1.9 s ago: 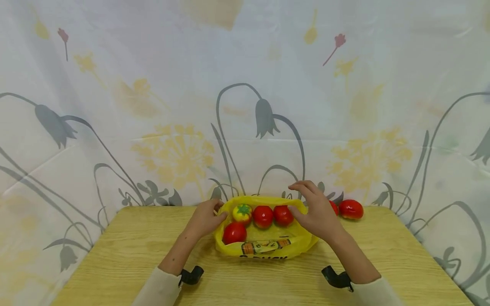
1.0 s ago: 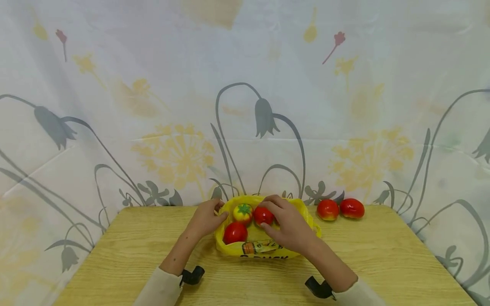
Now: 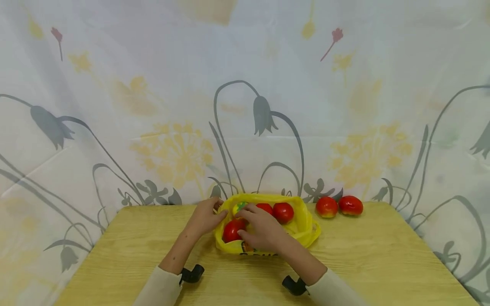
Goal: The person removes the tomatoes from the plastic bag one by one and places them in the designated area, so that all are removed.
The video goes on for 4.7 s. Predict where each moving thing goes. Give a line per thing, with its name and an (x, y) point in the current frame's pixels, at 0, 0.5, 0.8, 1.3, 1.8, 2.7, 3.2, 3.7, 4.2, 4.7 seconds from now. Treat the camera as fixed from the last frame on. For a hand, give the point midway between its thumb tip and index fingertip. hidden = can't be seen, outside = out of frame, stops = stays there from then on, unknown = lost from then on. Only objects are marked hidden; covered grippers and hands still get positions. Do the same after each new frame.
red tomato: (234, 231) (234, 231) (233, 232) (234, 233) (236, 231) (239, 224) (246, 221) (254, 221) (266, 222) (283, 222)
right hand: (239, 224) (232, 225) (232, 228) (230, 233) (233, 230) (237, 221) (243, 219) (250, 218) (263, 220) (281, 220)

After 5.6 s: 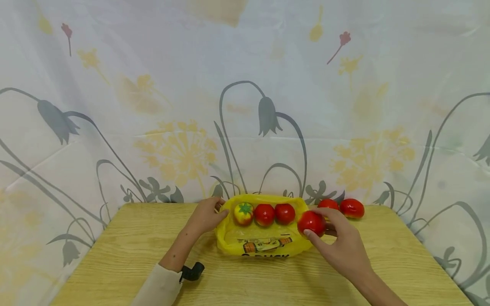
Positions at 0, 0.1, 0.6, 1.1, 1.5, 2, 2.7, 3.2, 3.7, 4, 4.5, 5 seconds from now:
red tomato: (311, 224) (315, 224) (327, 224) (333, 222) (336, 223) (337, 225) stops
right hand: (308, 221) (312, 221) (324, 220) (332, 217) (334, 218) (335, 221) (334, 225) (334, 228) (334, 228) (334, 226) (330, 222) (319, 219)

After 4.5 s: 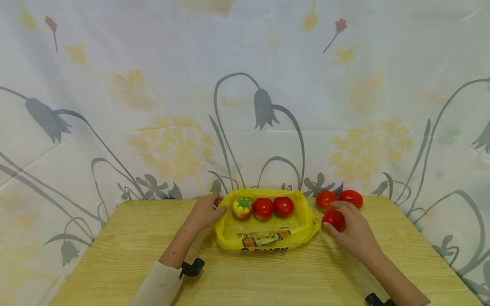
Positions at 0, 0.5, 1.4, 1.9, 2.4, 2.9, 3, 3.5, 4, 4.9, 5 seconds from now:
right hand: (328, 215) (318, 212) (300, 207) (291, 208) (284, 206) (279, 205) (278, 204) (278, 205) (279, 207) stops

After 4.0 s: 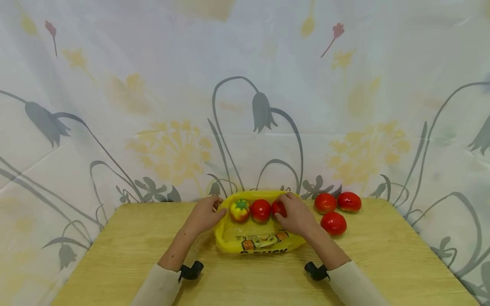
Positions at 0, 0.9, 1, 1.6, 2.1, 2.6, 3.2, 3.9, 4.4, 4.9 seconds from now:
red tomato: (280, 209) (280, 211) (280, 211) (280, 210) (281, 210) (283, 211) (288, 213) (300, 214) (315, 212) (326, 212)
right hand: (278, 209) (278, 211) (277, 211) (277, 210) (278, 208) (279, 209) (284, 211) (296, 213) (311, 210) (321, 211)

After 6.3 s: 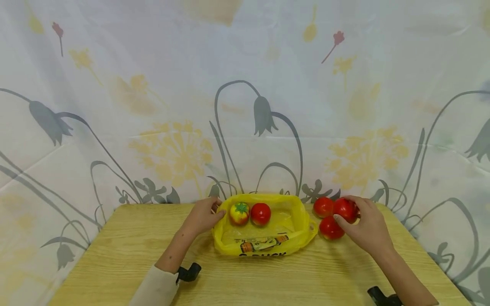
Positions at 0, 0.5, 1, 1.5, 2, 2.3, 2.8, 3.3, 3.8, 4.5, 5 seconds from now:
red tomato: (345, 211) (351, 212) (354, 216) (354, 219) (354, 221) stops
right hand: (339, 207) (347, 209) (350, 214) (353, 217) (353, 219) (353, 220) (352, 218) (349, 213) (335, 210) (310, 206) (293, 206)

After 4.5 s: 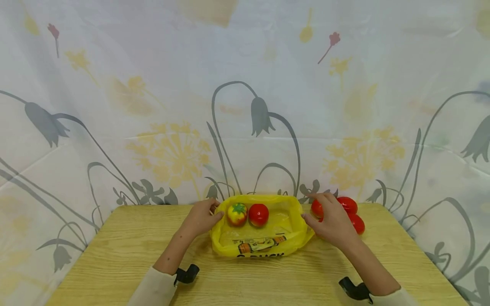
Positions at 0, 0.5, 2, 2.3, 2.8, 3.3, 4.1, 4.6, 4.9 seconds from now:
right hand: (308, 206) (291, 207) (259, 212) (258, 213) (257, 214) (257, 217) (258, 216) (260, 216) (262, 216)

